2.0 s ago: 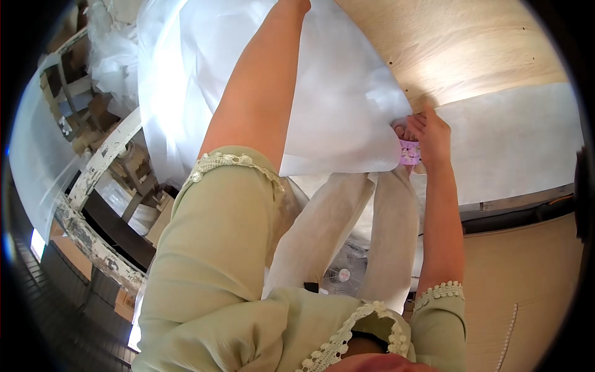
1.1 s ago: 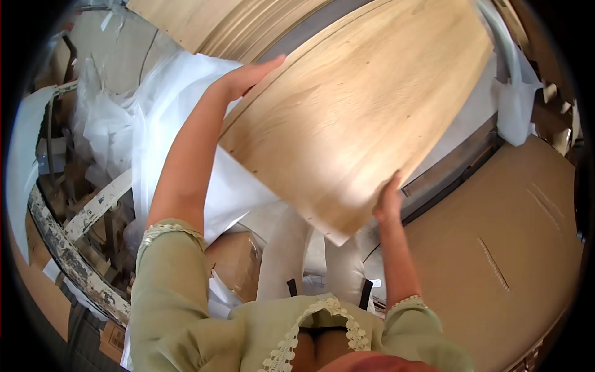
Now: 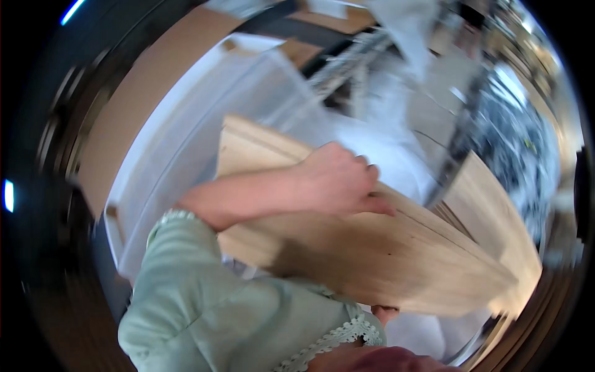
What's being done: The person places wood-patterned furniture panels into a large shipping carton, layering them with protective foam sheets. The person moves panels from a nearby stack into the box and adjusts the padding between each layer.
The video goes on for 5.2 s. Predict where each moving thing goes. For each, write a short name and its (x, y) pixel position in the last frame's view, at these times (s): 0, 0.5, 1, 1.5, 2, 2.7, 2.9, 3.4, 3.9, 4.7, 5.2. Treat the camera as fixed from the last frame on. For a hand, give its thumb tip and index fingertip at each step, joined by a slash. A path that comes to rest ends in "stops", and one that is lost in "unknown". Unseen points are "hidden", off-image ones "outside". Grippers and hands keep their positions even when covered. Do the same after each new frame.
wide light wood panel: (363, 237) (226, 167) (166, 179) (169, 172) (173, 177) (179, 171) (174, 165) (181, 134) stops
left hand: (383, 207)/(351, 180) (127, 127)/(130, 136) (119, 191)/(122, 202) (125, 178)/(127, 189) (127, 171)/(130, 180) (129, 162)/(134, 170) (129, 160)/(133, 168) (149, 153)/(148, 158) (180, 186)/(178, 169) (152, 187)/(153, 182) (192, 297)/(192, 298)
right hand: (401, 304)/(397, 292) (374, 225)/(370, 202) (174, 160)/(178, 156) (179, 146)/(181, 144) (200, 135)/(203, 135) (209, 135)/(222, 124) (206, 132)/(217, 124) (199, 127)/(207, 135) (168, 154)/(171, 157) (306, 226)/(302, 226) (233, 222)/(238, 223)

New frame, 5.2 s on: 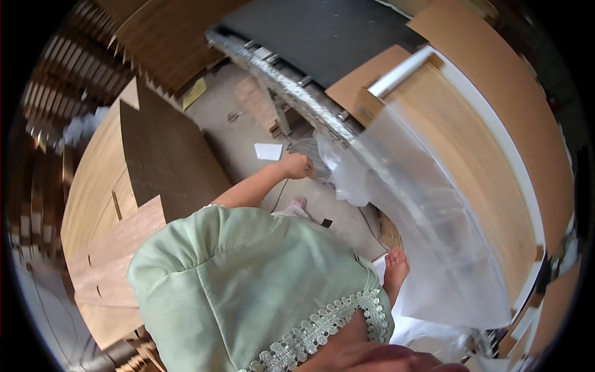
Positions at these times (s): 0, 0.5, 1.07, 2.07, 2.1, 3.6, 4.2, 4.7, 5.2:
large foam-lined cardboard carton: hidden hidden outside outside outside outside outside (246, 6) outside
left hand: (309, 176)/(305, 170) (235, 172)/(231, 173) (233, 157)/(232, 160) (166, 15)/(164, 16) (164, 10)/(162, 10) (143, 8)/(137, 8) (163, 2)/outside (208, 6)/outside (202, 14)/(200, 10)
right hand: (400, 250)/(397, 248) (309, 147)/(309, 148) (285, 68)/(286, 68) (284, 37)/(291, 34) (283, 37)/(290, 35) unknown

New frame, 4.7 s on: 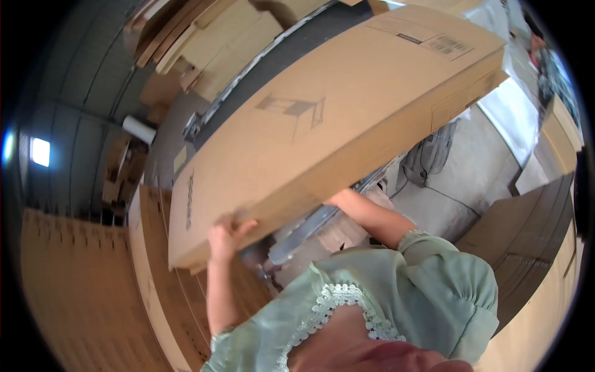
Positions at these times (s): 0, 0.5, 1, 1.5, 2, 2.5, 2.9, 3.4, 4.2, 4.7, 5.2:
large foam-lined cardboard carton: (311, 135) (272, 160) (276, 146) (321, 115) (328, 117) (331, 106) (337, 90) (323, 106) (337, 91) (321, 95) (321, 95)
left hand: (253, 225)/(233, 229) (253, 250)/(239, 253) (286, 217)/(278, 204) (275, 220)/(263, 206) (240, 206)/(228, 198) (194, 69)/(169, 69) (250, 83)/(232, 80) (339, 140)/(338, 133) (378, 113)/(360, 102) (442, 75)/(437, 67) (557, 200)/(556, 199)

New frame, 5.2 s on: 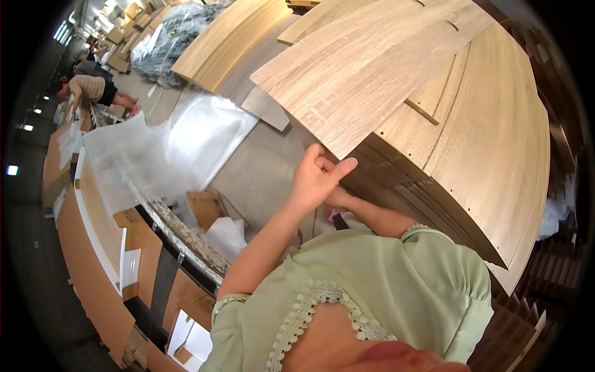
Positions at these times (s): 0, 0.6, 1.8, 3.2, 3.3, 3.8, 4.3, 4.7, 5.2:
thin wood panel with two round holes: (377, 60) (376, 54) (257, 266) outside outside outside stops
left hand: (344, 163)/(336, 155) (309, 124)/(309, 146) outside/(219, 363) outside outside outside (290, 353)/(274, 356) (274, 355)/(263, 358) (249, 337)/(233, 338)
right hand: (316, 194)/(316, 193) (329, 199)/(330, 199) (396, 208)/(341, 199) outside/(277, 364) (268, 371)/(265, 359) outside/(256, 370) (302, 326)/(292, 325) (369, 259)/(363, 253) (374, 241)/(371, 236)

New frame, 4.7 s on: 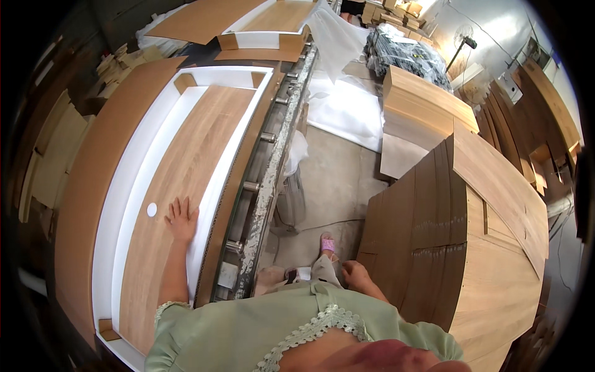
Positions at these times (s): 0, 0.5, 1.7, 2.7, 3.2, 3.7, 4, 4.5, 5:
left hand: (198, 209)/(187, 199) (242, 166)/(231, 150) (236, 156)/(220, 150) (238, 144)/(224, 141) (248, 137)/(236, 133) (254, 129)/(248, 126) (256, 125)/(251, 122) (255, 118)/(247, 114) (260, 119)/(248, 116)
right hand: (344, 270)/(344, 263) (356, 269)/(357, 266) (366, 229)/(367, 229) (366, 235)/(367, 233) (362, 253)/(363, 252) (360, 273)/(363, 273) (354, 274)/(356, 275) (351, 272)/(354, 272) (360, 252)/(361, 253)

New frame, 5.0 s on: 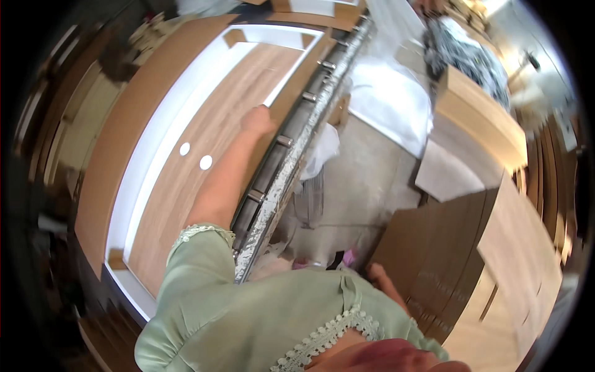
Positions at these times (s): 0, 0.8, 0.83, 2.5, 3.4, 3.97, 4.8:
left hand: (273, 123)/(262, 116) (267, 116)/(257, 109) (267, 117)/(257, 110) (355, 214)/(358, 204) outside outside outside
right hand: (363, 273)/(364, 273) (358, 207)/(357, 206) (360, 205)/(359, 204) (380, 277)/(382, 269) unknown

